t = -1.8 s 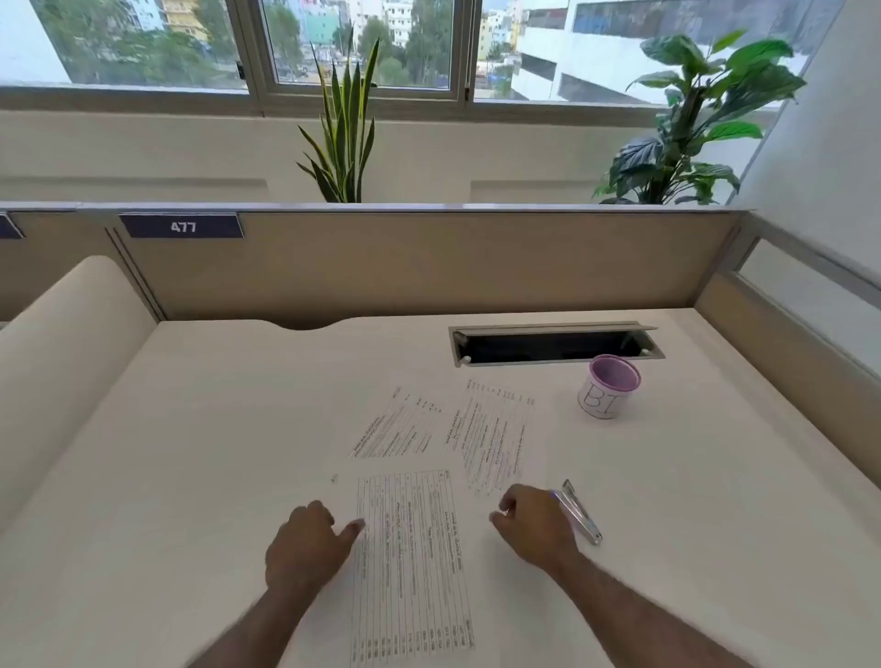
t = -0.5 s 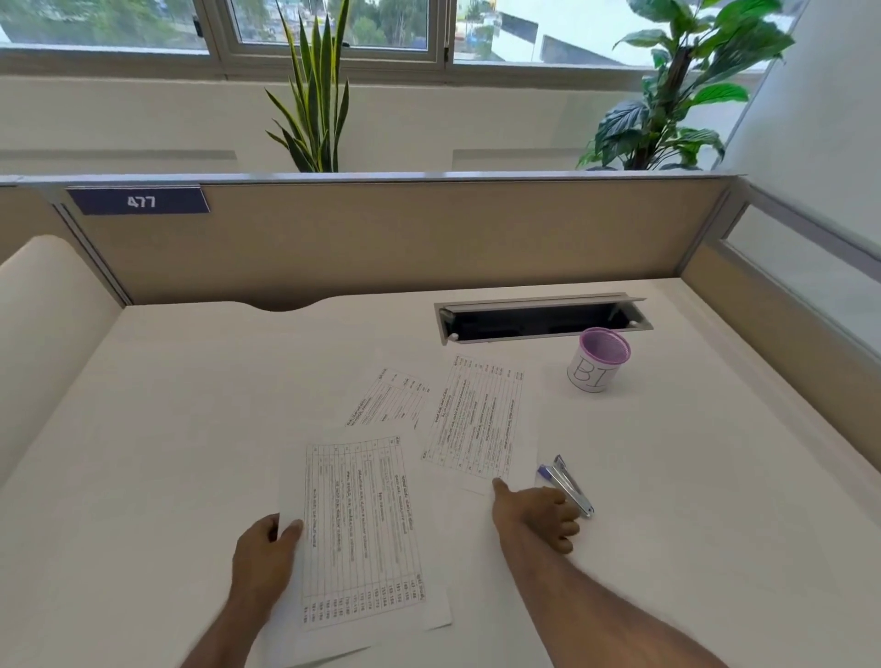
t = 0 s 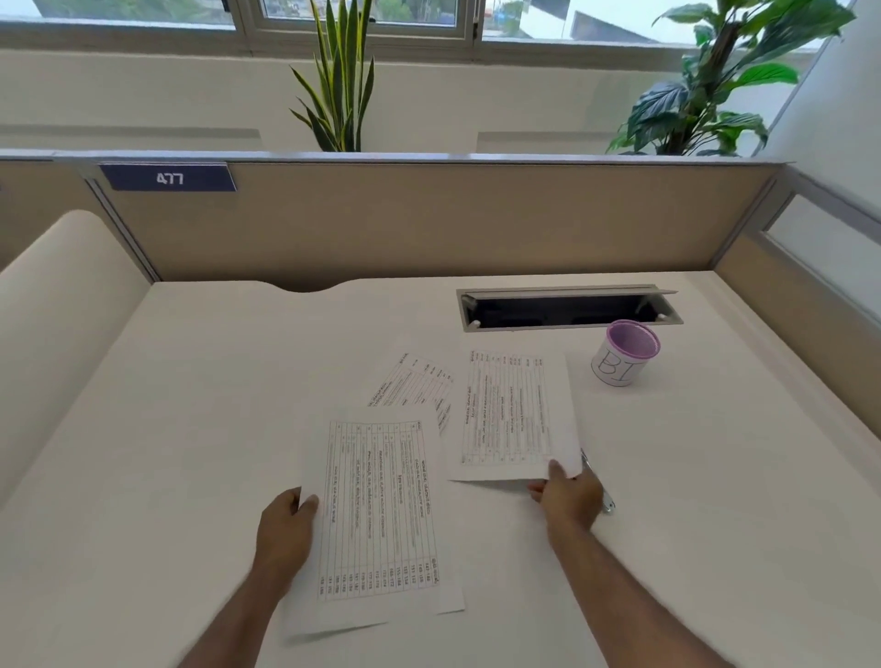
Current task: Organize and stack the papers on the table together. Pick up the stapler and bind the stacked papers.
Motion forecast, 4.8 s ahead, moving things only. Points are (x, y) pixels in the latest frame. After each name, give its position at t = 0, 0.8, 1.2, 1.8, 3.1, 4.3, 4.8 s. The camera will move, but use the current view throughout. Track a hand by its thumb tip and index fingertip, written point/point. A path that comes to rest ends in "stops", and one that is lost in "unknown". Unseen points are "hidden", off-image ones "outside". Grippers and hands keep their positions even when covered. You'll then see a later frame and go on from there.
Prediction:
printed paper sheet: (509, 412) (392, 508) (378, 508) (365, 499) (366, 492) hidden hidden
printed paper sheet: (412, 390) (412, 390) (412, 390) (429, 387) (492, 386) (387, 495) (422, 410)
left hand: (309, 499)/(320, 495) (322, 491)/(329, 504) (310, 503)/(314, 495) (301, 488)/(311, 484) (304, 484)/(312, 479) (328, 487)/(333, 475) (364, 432)/(365, 420)
right hand: (552, 465)/(559, 455) (446, 590)/(451, 585) (465, 491)/(484, 500) (455, 452)/(459, 420) (538, 385)/(541, 387) (441, 488)/(463, 465) (482, 408)/(477, 393)

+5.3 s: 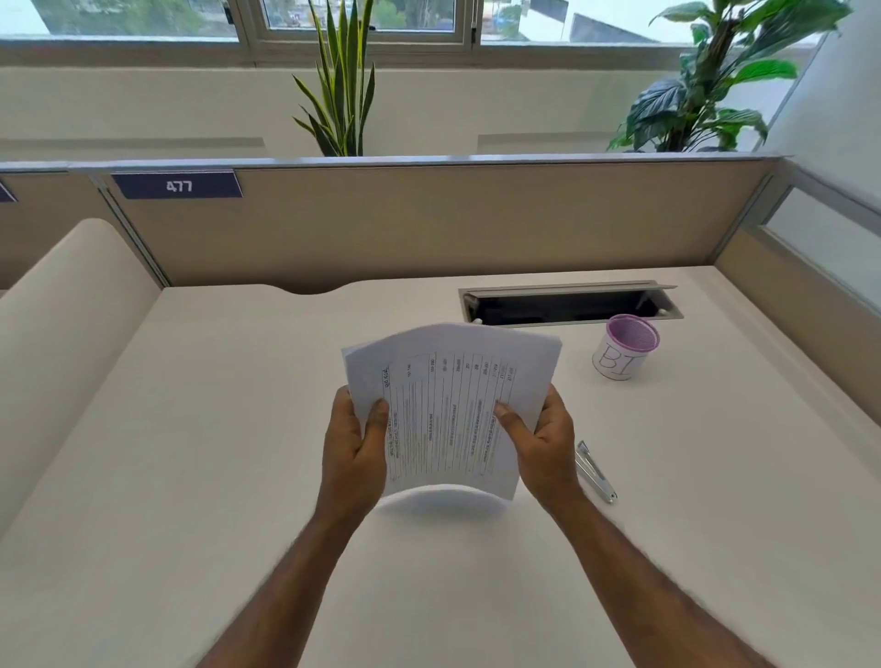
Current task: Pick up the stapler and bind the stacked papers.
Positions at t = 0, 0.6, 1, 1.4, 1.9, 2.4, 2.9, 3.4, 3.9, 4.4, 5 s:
printed paper sheet: (445, 410) (445, 433) (433, 440) (486, 472) (464, 513) (459, 508) (448, 524) (436, 542) (433, 556) (433, 556) (431, 548)
silver and blue stapler: (595, 472) (595, 472) (595, 472) (595, 472) (595, 472) (574, 458) (531, 398) (526, 414) (525, 417) (520, 423) (535, 423)
left hand: (382, 402)/(385, 393) (352, 356)/(374, 359) (385, 340)/(404, 345) (442, 360)/(450, 374) (443, 376)/(454, 395) (442, 378)/(457, 368) (452, 386)/(467, 376) (455, 391)/(471, 384) (469, 398)/(486, 390) (472, 400)/(489, 394) (462, 400)/(479, 394)
right hand: (499, 404)/(513, 382) (513, 403)/(507, 394) (518, 351)/(540, 315) (491, 377)/(484, 387) (560, 433)/(575, 426) (562, 445)/(571, 461) (526, 395)/(520, 409) (516, 414)/(510, 425) (511, 416)/(517, 437) (504, 426)/(509, 433) (519, 427)/(510, 420)

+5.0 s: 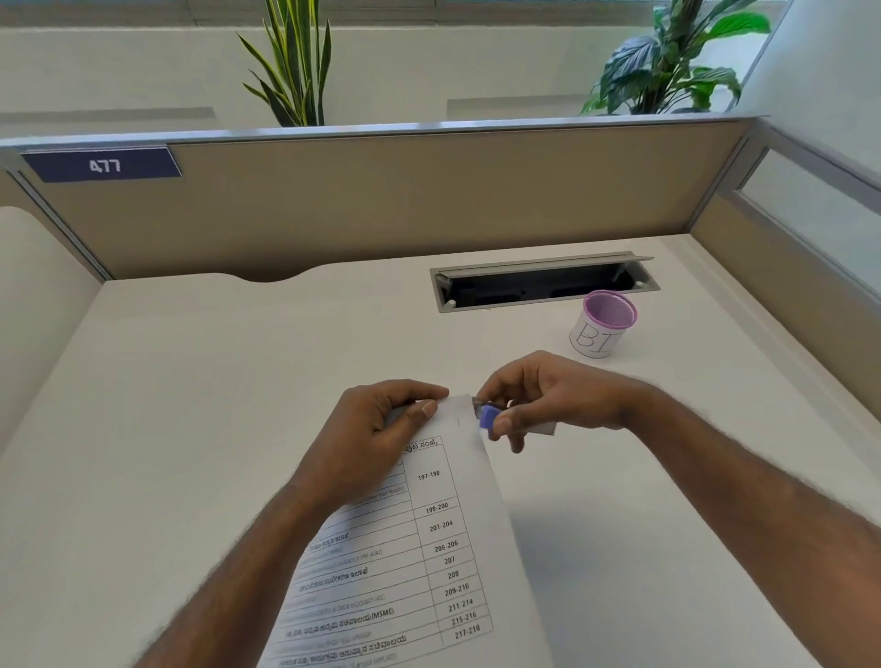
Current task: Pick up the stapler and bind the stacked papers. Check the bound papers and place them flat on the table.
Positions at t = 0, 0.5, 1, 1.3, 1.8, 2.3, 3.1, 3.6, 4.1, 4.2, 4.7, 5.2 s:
printed paper sheet: (399, 567) (427, 491) (447, 447) (405, 424) (439, 450) (436, 468) (401, 387) (395, 363) (403, 341) (396, 339) (384, 319) (384, 319)
silver and blue stapler: (509, 419) (549, 448) (562, 459) (569, 465) (569, 465) (569, 465) (569, 465) (569, 465) (569, 465) (569, 465) hidden hidden
left hand: (429, 401)/(448, 392) (383, 369)/(400, 357) (363, 349)/(377, 353) (362, 350)/(370, 360) (435, 368)/(444, 330) (456, 370)/(448, 344) (367, 288)/(380, 309) (302, 244)/(320, 264) (343, 387)/(330, 369) (347, 387)/(339, 371) (340, 360)/(328, 345) (339, 365)/(330, 350)
right hand: (492, 426)/(482, 418) (527, 450)/(542, 449) (560, 440)/(564, 438) (584, 344)/(582, 341) (440, 349)/(429, 322) (478, 354)/(454, 331) (457, 386)/(486, 348) (458, 409)/(456, 402) (454, 369)/(449, 355) (445, 361)/(441, 349) (433, 354)/(432, 333) (434, 351)/(437, 326)

